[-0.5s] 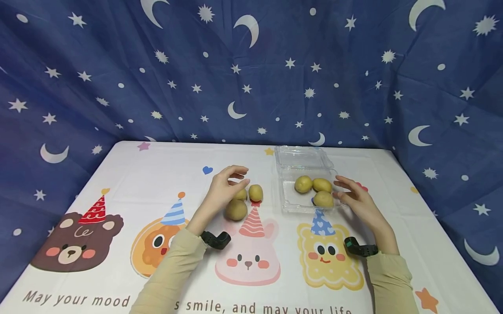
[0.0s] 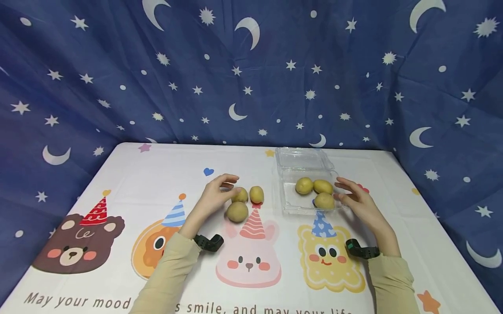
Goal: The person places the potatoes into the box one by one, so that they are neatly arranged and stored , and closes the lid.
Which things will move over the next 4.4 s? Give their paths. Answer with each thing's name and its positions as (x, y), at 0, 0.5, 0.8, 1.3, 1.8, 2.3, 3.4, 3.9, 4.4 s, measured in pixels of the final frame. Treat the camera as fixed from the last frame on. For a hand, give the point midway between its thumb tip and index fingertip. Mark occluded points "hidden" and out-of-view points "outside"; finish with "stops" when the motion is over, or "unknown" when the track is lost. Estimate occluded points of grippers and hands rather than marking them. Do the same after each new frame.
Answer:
yellow potato: (240, 195) (240, 195) (240, 195) (240, 195) (239, 195) (237, 192) (235, 183) (246, 179) (266, 178)
left hand: (239, 183) (236, 189) (237, 190) (239, 191) (239, 191) (236, 188) (234, 179) (245, 175) (266, 173)

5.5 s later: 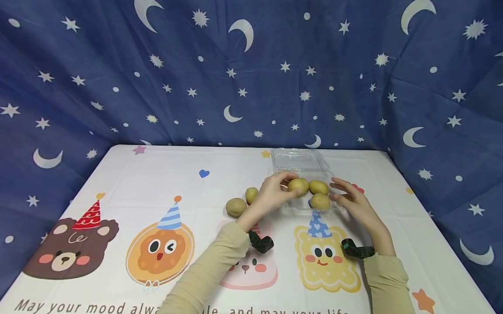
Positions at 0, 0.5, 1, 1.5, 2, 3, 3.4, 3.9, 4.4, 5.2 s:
yellow potato: (298, 187) (303, 193) (305, 197) stops
left hand: (299, 184) (307, 191) (309, 197) (307, 197) (307, 195) (302, 191) (292, 189) (274, 189) (257, 188) (237, 192)

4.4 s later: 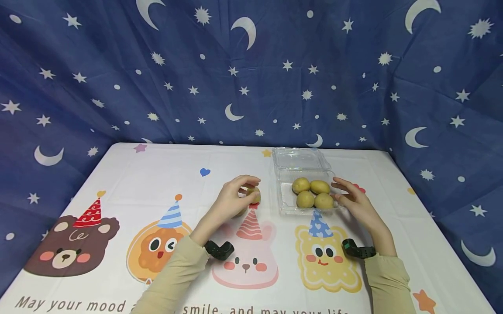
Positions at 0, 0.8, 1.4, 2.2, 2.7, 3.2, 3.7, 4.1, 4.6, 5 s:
brownish potato: (237, 206) (237, 206) (237, 206) (236, 206) (236, 206) (236, 205) (233, 200) (233, 195) (239, 191) (247, 185)
left hand: (258, 188) (238, 191) (238, 203) (238, 206) (238, 205) (238, 205) (236, 200) (235, 193) (241, 189) (249, 184)

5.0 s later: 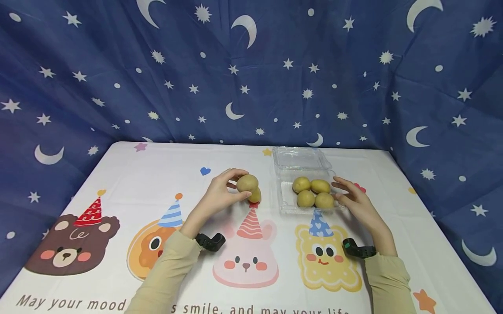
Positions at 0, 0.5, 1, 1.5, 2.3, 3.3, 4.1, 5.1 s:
brownish potato: (248, 184) (260, 179) (276, 175) (286, 175) (291, 180) (289, 185) stops
left hand: (249, 183) (262, 179) (278, 174) (289, 175) (291, 180) (292, 182) (291, 183) (285, 189)

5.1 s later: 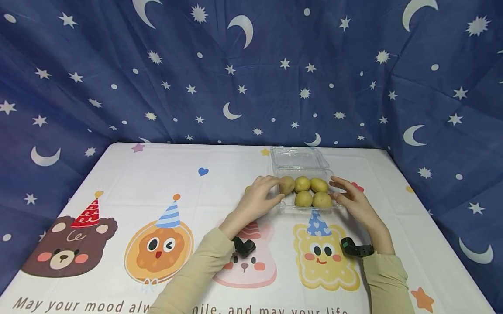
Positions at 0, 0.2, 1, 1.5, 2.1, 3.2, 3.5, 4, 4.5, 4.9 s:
small yellow potato: (248, 190) (248, 190) (248, 190) (246, 192) (246, 192) (249, 192) (250, 190) (256, 186) (263, 184) (275, 184)
left hand: (283, 189) (277, 188) (254, 181) (248, 189) (248, 193) (251, 192) (252, 190) (258, 186) (265, 183) (277, 184)

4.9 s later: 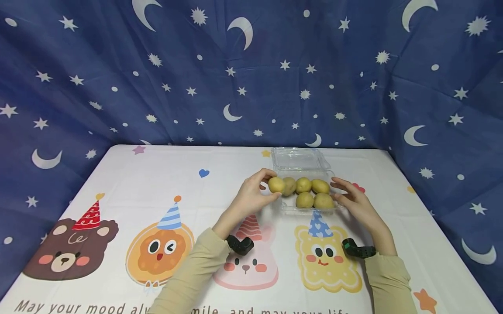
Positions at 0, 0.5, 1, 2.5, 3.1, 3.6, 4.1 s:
small yellow potato: (276, 185) (288, 192) (291, 197) (288, 201) stops
left hand: (278, 185) (290, 192) (292, 198) (284, 188) (274, 179) (269, 171) (272, 165)
right hand: (332, 186) (332, 186) (332, 186) (332, 186) (337, 184) (337, 173) (334, 168)

